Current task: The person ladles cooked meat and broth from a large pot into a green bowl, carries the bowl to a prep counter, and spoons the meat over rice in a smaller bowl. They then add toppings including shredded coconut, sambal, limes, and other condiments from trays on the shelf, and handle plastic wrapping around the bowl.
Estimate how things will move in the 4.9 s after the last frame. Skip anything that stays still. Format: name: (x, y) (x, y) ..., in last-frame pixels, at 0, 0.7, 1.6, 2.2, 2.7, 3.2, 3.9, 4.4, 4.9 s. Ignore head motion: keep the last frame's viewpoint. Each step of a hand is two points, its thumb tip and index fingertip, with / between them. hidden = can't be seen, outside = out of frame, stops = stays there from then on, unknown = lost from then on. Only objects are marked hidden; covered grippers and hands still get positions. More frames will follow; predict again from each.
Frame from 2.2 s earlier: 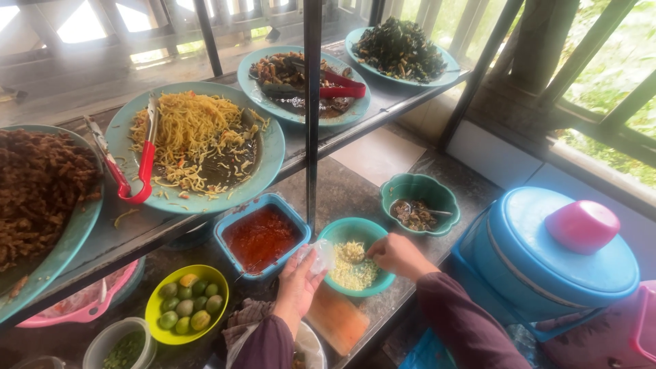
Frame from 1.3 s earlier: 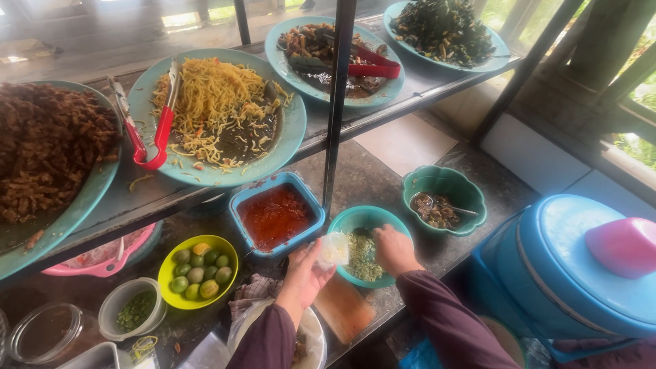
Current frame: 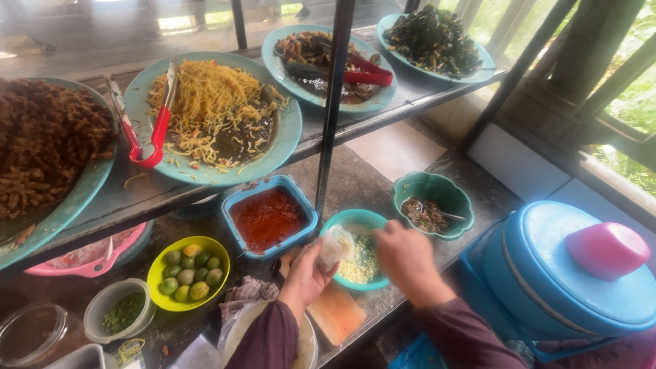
small clear plastic bag: (336, 246) (326, 254) (322, 246) (339, 246) (321, 251) (329, 252) (319, 252) (345, 247) (340, 246)
long metal spoon: hidden (357, 267) (357, 250) (354, 231) (355, 245) (356, 257) (359, 262) (355, 242) (370, 261)
left hand: (318, 238)/(325, 238) (308, 246)/(315, 243) (304, 241)/(309, 235) (322, 236)/(331, 234) (305, 244)/(312, 238) (314, 244)/(321, 241) (305, 245)/(309, 240) (332, 236)/(341, 234) (320, 239)/(332, 232)
right hand: (386, 247)/(381, 241) (367, 267)/(363, 268) (371, 253)/(363, 250) (374, 244)/(367, 236) (376, 239)/(371, 237) (387, 264)/(385, 261) (374, 263)/(367, 261) (369, 252)/(362, 248) (378, 260)/(376, 261)

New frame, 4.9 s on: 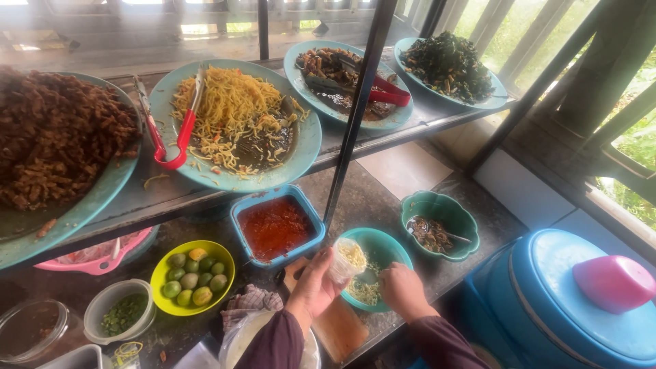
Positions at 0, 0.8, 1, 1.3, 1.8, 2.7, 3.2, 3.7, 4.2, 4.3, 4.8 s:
small clear plastic bag: (346, 260) (354, 261) (343, 258) (303, 266) (291, 265) (275, 286) (276, 278) (286, 255) (312, 285) (306, 309) (274, 275)
long metal spoon: (373, 277) (358, 321) (347, 351) stops
left hand: (328, 252)/(338, 245) (339, 254)/(344, 246) (319, 250)/(335, 246) (321, 289)/(310, 245) (299, 267)/(303, 283) (281, 275)/(287, 279) (280, 286)/(267, 286) (274, 259)/(266, 257) (294, 296)/(294, 292) (292, 310)/(288, 304) (263, 275)/(265, 264)
right hand: (381, 277)/(379, 278) (365, 267)/(361, 255) (358, 244)/(359, 242) (300, 255)/(299, 250) (296, 221)/(280, 217) (291, 266)/(270, 242) (291, 267)/(286, 265) (299, 250)/(303, 254) (297, 289)/(289, 291) (298, 284)/(292, 287) (268, 305)/(263, 279)

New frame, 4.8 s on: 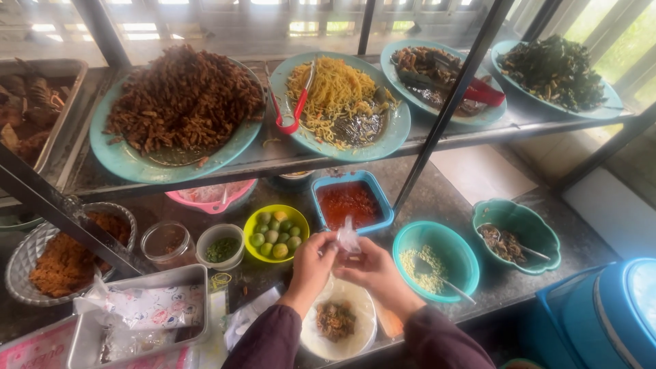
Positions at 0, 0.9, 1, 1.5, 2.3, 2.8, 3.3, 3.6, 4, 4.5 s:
small clear plastic bag: (347, 244) (326, 243) (321, 237) (316, 251) (289, 233) (312, 239) (312, 239) (312, 245) (311, 241) (319, 235)
left hand: (337, 243)/(340, 234) (328, 250)/(329, 249) (320, 245)/(324, 241) (313, 241)/(316, 241) (323, 248)/(324, 244) (310, 224)/(309, 222) (295, 226)/(298, 222) (290, 234)/(302, 228) (306, 242)/(297, 227) (320, 238)/(309, 215)
right hand: (341, 266)/(339, 244) (334, 241)/(332, 237) (333, 239)/(331, 233) (325, 259)/(325, 250) (298, 244)/(301, 244) (324, 215)/(318, 218) (328, 215)/(329, 207) (332, 218)/(325, 212) (346, 222)/(345, 219) (383, 211)/(382, 207)

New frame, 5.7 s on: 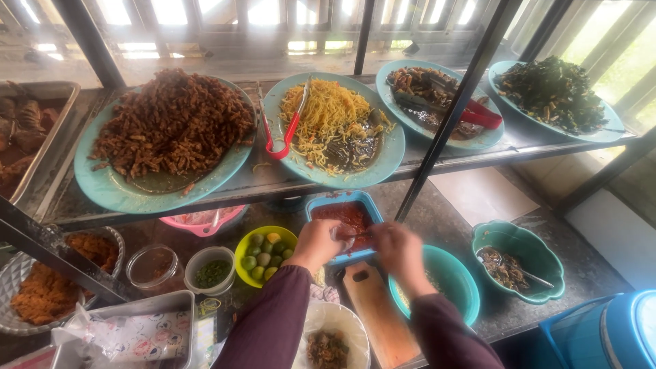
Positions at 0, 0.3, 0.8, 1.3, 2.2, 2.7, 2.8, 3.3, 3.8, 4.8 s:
small clear plastic bag: (340, 239) (329, 245) (330, 242) (339, 242) (311, 260) (294, 269) (295, 278) (287, 286) (337, 258) (348, 230)
small metal sambal spoon: (361, 235) (373, 221) (369, 236) (365, 230) hidden hidden hidden hidden hidden hidden
left hand: (349, 240)/(345, 230) (333, 243)/(325, 220) (333, 246)/(328, 222) (349, 240)/(335, 221) (308, 240)/(310, 225) (308, 253)/(308, 248) (308, 255)/(317, 260) (312, 257)/(316, 268) (321, 259)/(321, 260) (344, 235)/(349, 231)
right hand: (380, 232)/(375, 228) (389, 225)/(385, 219) (395, 229)/(387, 229) (391, 219)/(384, 219) (326, 248)/(323, 235) (295, 240)/(302, 238) (296, 244)/(301, 242) (317, 267)/(285, 246) (349, 256)/(351, 271) (374, 261)/(372, 256)

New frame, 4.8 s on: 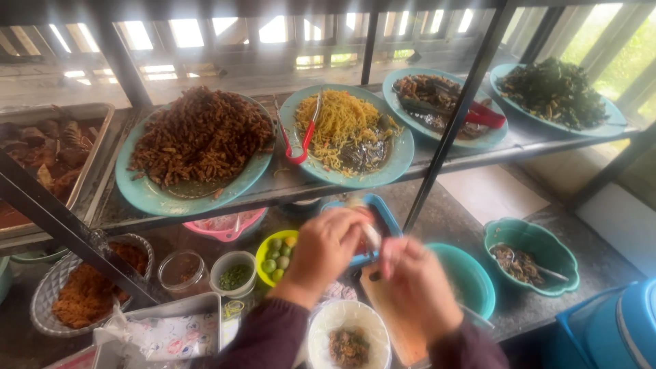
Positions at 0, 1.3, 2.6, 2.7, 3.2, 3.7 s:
small clear plastic bag: (364, 225) (323, 283) (271, 333) (271, 334) (262, 328) (272, 304)
left hand: (361, 229)/(365, 225) (323, 256)/(325, 245) (266, 310)/(268, 311) (267, 308)/(269, 309) (265, 293)/(274, 298) (269, 297)/(267, 280)
right hand: (389, 255)/(387, 251) (332, 270)/(327, 255) (269, 317)/(270, 307) (269, 314)/(272, 307) (261, 297)/(265, 294) (298, 246)/(294, 234)

